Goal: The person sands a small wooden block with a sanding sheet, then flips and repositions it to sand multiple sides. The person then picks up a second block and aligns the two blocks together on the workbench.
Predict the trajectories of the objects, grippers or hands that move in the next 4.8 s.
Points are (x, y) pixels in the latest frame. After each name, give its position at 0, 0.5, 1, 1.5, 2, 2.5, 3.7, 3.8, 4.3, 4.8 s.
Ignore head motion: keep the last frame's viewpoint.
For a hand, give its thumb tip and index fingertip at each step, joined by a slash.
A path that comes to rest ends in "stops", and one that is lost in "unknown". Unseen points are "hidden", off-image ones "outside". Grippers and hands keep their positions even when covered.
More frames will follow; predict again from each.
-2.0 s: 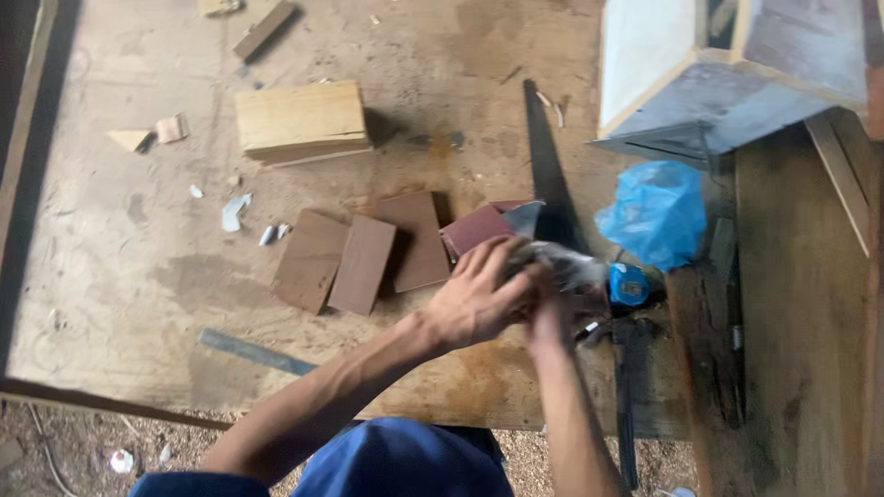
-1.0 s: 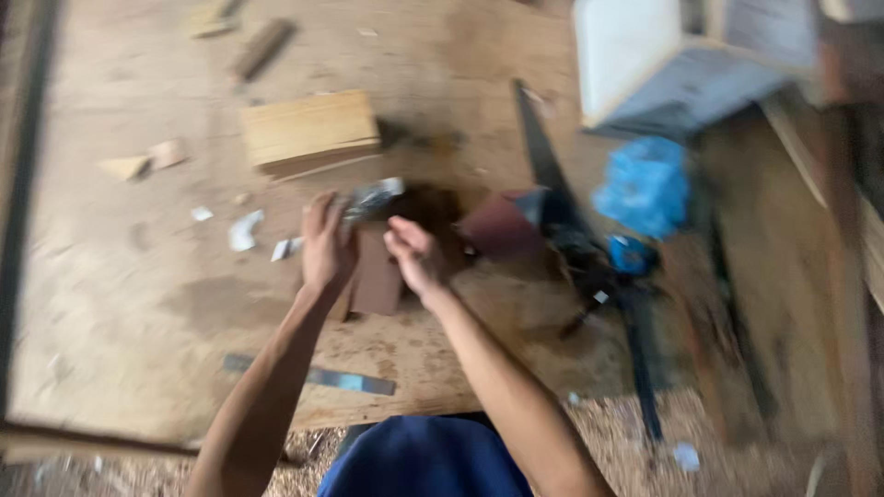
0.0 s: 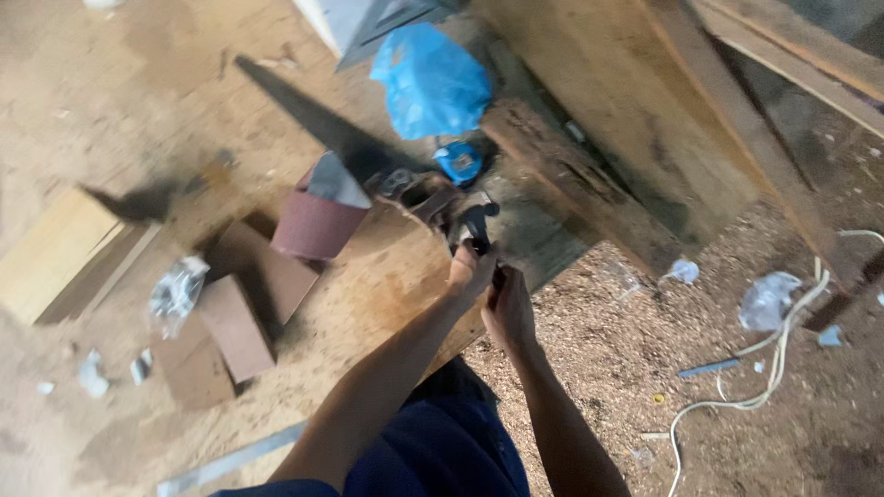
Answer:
black claw hammer: (488, 262) (314, 327) (258, 405) (210, 454) stops
wide brown wooden block: (192, 362) (192, 362) (200, 341) (207, 344) (173, 361) (160, 376) (174, 380) (172, 376) (149, 383) (159, 383)
narrow brown wooden block: (235, 329) (235, 329) (235, 329) (233, 333) (225, 345) (218, 349) (168, 391) (172, 389) (156, 402) (110, 430)
left hand: (496, 246)/(487, 252) (325, 326)/(314, 318) (206, 371)/(157, 378) (214, 377)/(177, 383) (181, 394)/(168, 399) (164, 408)/(150, 412) (182, 412)/(135, 418) (207, 404)/(136, 415) (162, 426)/(141, 401) (209, 411)/(140, 410)
right hand: (490, 285)/(498, 272) (352, 331)/(356, 318) (309, 381)/(299, 355) (261, 345)/(278, 305) (267, 349)/(275, 308) (263, 346)/(274, 306) (243, 360)/(258, 326) (249, 359)/(263, 326) (253, 361)/(259, 326) (234, 366)/(242, 336)

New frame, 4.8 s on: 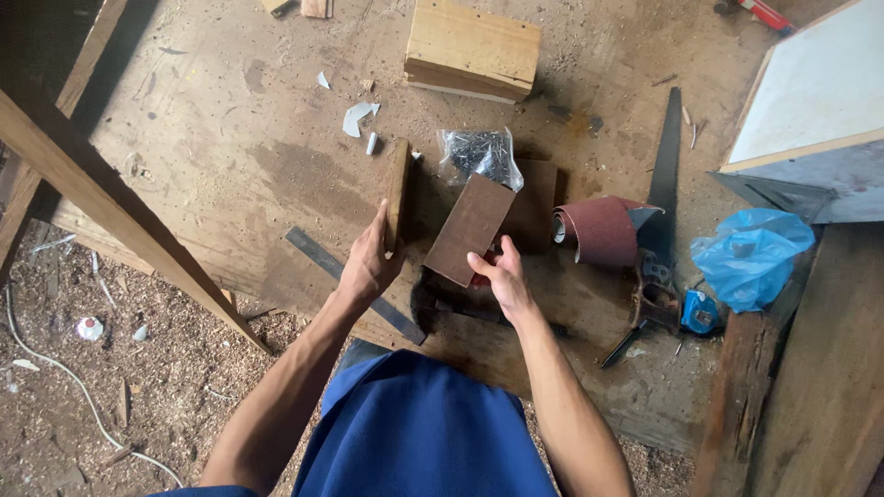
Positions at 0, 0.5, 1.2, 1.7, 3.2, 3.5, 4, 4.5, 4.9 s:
black claw hammer: (483, 315) (483, 315) (483, 315) (483, 315) (483, 315) (483, 315) (487, 326) (503, 328) (503, 330)
wide brown wooden block: (398, 193) (416, 197) (411, 205) (398, 216) (409, 191) stops
small metal nail: hidden hidden hidden hidden (465, 208) (454, 272) (425, 270) (419, 255) (415, 242)
left hand: (402, 249)/(382, 197) (406, 252)/(392, 208) (399, 249)/(385, 210) (401, 261)/(382, 222) (425, 271)/(407, 233) (446, 283)/(448, 268) (424, 274)/(419, 269) (387, 238)/(388, 235) (411, 248)/(408, 241)
right hand: (471, 254)/(480, 239) (472, 249)/(480, 229) (479, 252)/(491, 240) (449, 186)/(446, 184) (477, 206)/(476, 205) (458, 274)/(456, 273) (456, 327)/(456, 304) (473, 328)/(475, 311) (477, 333)/(481, 317)

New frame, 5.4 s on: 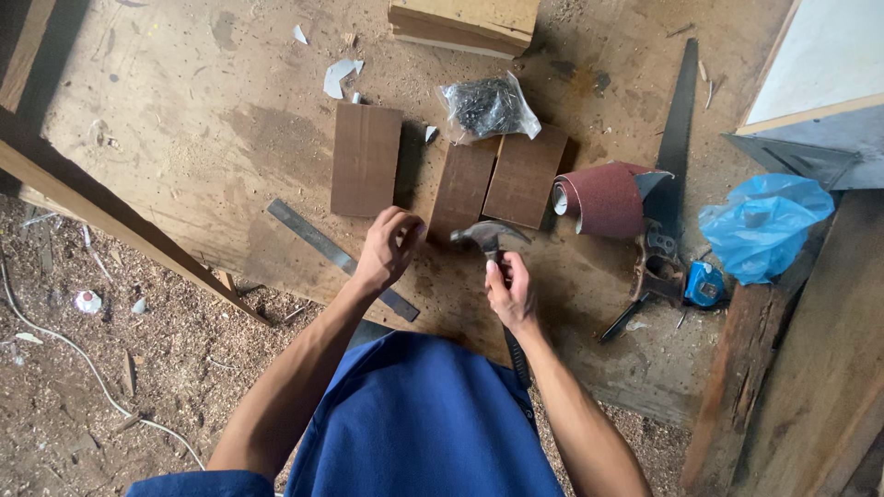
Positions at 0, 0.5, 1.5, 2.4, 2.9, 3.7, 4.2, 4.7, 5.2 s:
black claw hammer: (504, 293) (516, 283) (512, 254) stops
wide brown wooden block: (366, 160) (366, 160) (362, 156) (395, 172) (416, 174) (418, 176) (419, 174) (424, 172) (430, 172)
narrow brown wooden block: (463, 191) (463, 191) (449, 195) (441, 174) (432, 182) (421, 192) (412, 195) (404, 195) (405, 193)
left hand: (419, 229)/(419, 223) (426, 229)/(426, 223) (376, 193)/(375, 187) (412, 214)/(404, 212) (404, 210)/(398, 216) stops
right hand: (490, 267)/(492, 267) (503, 253)/(509, 252) (428, 230)/(479, 215) (460, 213)/(475, 192) (455, 212)/(466, 190) (457, 215)/(463, 194) stops

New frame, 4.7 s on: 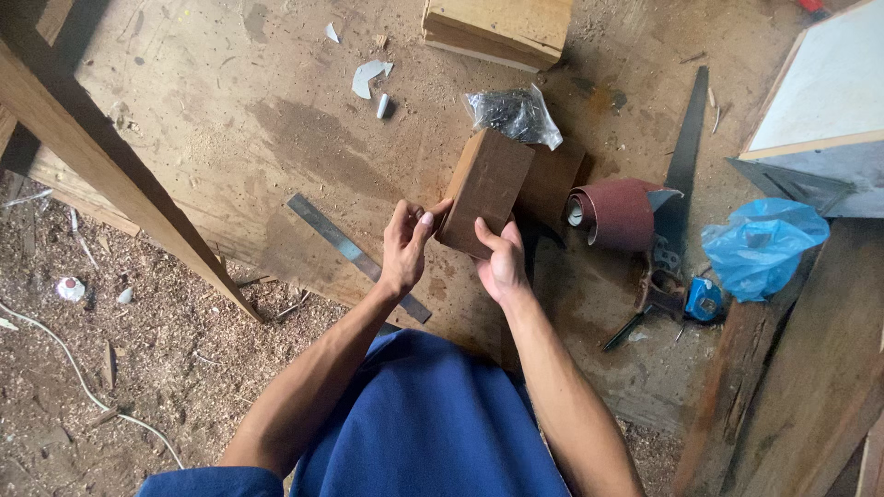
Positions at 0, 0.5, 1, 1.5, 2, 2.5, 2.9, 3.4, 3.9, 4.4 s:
small metal nail: hidden hidden (446, 202) (463, 208) (463, 212) stops
left hand: (427, 214)/(419, 223) (432, 213)/(422, 222) (448, 211)/(445, 201) (458, 217)/(460, 206) (458, 221)/(462, 210) (462, 220)/(463, 212) (450, 222)/(457, 214) (456, 224)/(464, 216) (459, 226)/(464, 216) (456, 222)/(458, 213)

